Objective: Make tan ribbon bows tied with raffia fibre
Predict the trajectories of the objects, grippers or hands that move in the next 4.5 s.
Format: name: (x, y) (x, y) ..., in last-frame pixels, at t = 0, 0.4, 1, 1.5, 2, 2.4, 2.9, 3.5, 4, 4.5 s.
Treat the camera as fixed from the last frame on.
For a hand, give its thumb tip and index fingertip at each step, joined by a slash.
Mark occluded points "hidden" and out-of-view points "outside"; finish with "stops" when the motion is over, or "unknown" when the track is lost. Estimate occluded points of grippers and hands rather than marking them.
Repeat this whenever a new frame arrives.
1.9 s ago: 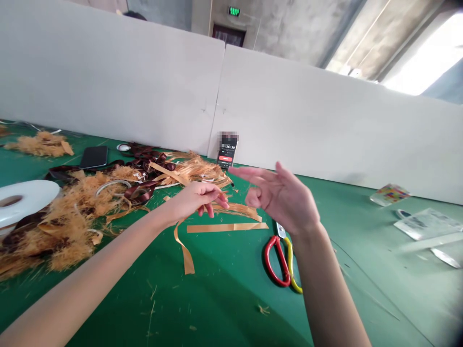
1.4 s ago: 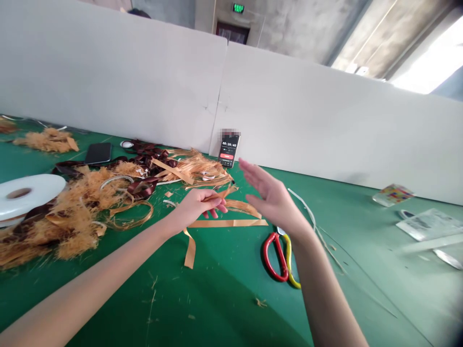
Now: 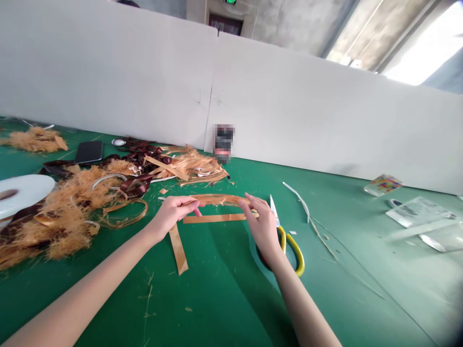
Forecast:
tan ribbon with frayed end: (174, 234) (173, 232) (175, 232) (176, 224) (178, 231) (174, 226) (169, 202) (190, 169) (189, 181) (188, 194)
left hand: (202, 202)/(201, 213) (197, 198)/(196, 210) (200, 204)/(198, 216) (192, 197)/(192, 210) (199, 211)/(194, 226) (197, 194)/(196, 204) (206, 172)/(203, 180) (191, 169)/(187, 179) unknown
right hand: (243, 204)/(247, 215) (268, 197)/(251, 186) (238, 220)/(231, 193) (226, 219)/(223, 229) (228, 216)/(235, 217) (258, 191)/(245, 206) (239, 186)/(229, 150) (254, 157)/(229, 160) (235, 178)/(222, 156) (244, 160)/(246, 189)

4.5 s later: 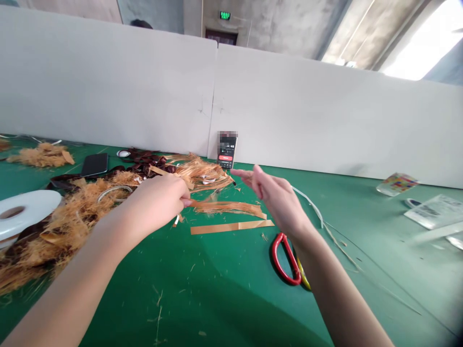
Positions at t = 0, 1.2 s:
tan ribbon with frayed end: (197, 204) (203, 214)
left hand: (181, 206)/(171, 211) (189, 219)/(184, 220)
right hand: (255, 166)/(258, 197) (242, 177)/(244, 198)

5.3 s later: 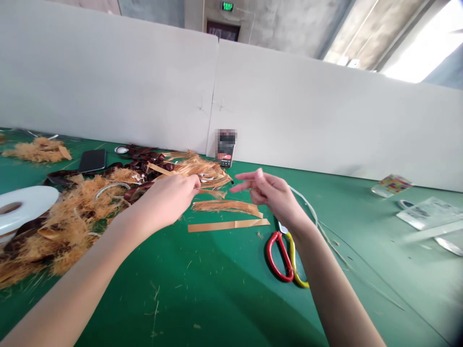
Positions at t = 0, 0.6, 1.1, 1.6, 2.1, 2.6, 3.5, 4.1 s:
tan ribbon with frayed end: (205, 192) (201, 193) (213, 211) (215, 209) (218, 207) (210, 227) (178, 319) (178, 319)
left hand: (198, 190)/(197, 198) (193, 190)/(185, 205) (209, 206)/(203, 217) unknown
right hand: (255, 167)/(238, 183) (263, 173)/(254, 191) (236, 185)/(243, 198) (268, 161)/(276, 186) (261, 166)/(252, 172) (273, 162)/(277, 174) (252, 172)/(229, 174) (250, 221)/(238, 216)

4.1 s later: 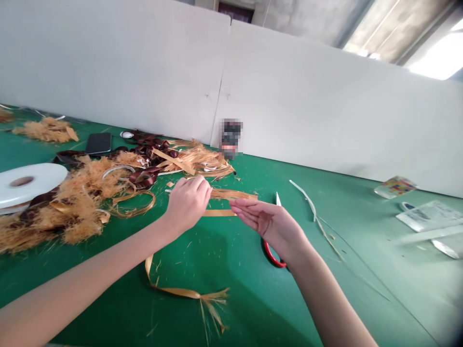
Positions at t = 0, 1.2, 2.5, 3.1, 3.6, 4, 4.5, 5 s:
tan ribbon with frayed end: (177, 291) (193, 296) (227, 186) (223, 199) (225, 201) (235, 202) (244, 215) (241, 208)
left hand: (211, 188)/(207, 195) (182, 300)/(203, 286) (234, 167)/(232, 161) (233, 180)/(226, 170) (236, 183)/(234, 179) (229, 166)/(223, 158) (212, 155)/(214, 152) (241, 186)/(241, 174)
right hand: (250, 207)/(239, 201) (254, 217)/(246, 223) (232, 176)/(233, 183) (227, 191)/(231, 193) (229, 198)/(237, 199) (234, 195)/(246, 201) (244, 203)/(257, 204) (241, 199)/(255, 199)

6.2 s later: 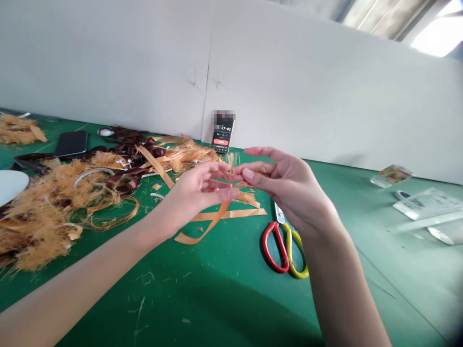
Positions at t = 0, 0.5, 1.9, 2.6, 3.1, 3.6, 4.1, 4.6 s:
tan ribbon with frayed end: (221, 210) (215, 218) (228, 205) (224, 216) (231, 209) (224, 196) (221, 199) (220, 194)
left hand: (238, 189)/(232, 173) (237, 198)/(229, 190) (233, 188)/(225, 177) (235, 197)/(233, 190) (233, 194)/(232, 187) (230, 185)/(228, 183) (230, 176)/(229, 181) (221, 165)/(223, 169)
right hand: (243, 170)/(245, 153) (261, 153)/(265, 149) (235, 176)/(242, 165) (235, 185)/(227, 181) (254, 162)/(286, 160) (248, 155)/(254, 155) (233, 174)/(244, 162) (233, 175)/(248, 167)

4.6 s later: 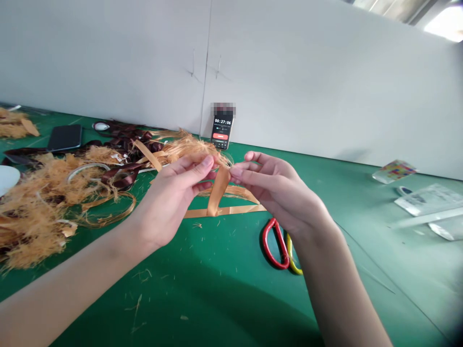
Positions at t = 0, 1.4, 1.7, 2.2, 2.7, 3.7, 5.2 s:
tan ribbon with frayed end: (218, 190) (214, 199) (206, 201) (212, 201) (214, 204) (215, 196) (228, 199)
left hand: (220, 159)/(221, 164) (223, 173)/(215, 167) (211, 174)/(208, 170) (226, 176)/(213, 159) (231, 182)/(216, 169) (225, 177)/(213, 173) (231, 183)/(233, 182)
right hand: (232, 170)/(248, 161) (224, 177)/(236, 163) (221, 187)/(238, 169) (230, 172)/(245, 161) (231, 178)/(247, 156) (238, 159)/(243, 179) (222, 182)/(233, 184)

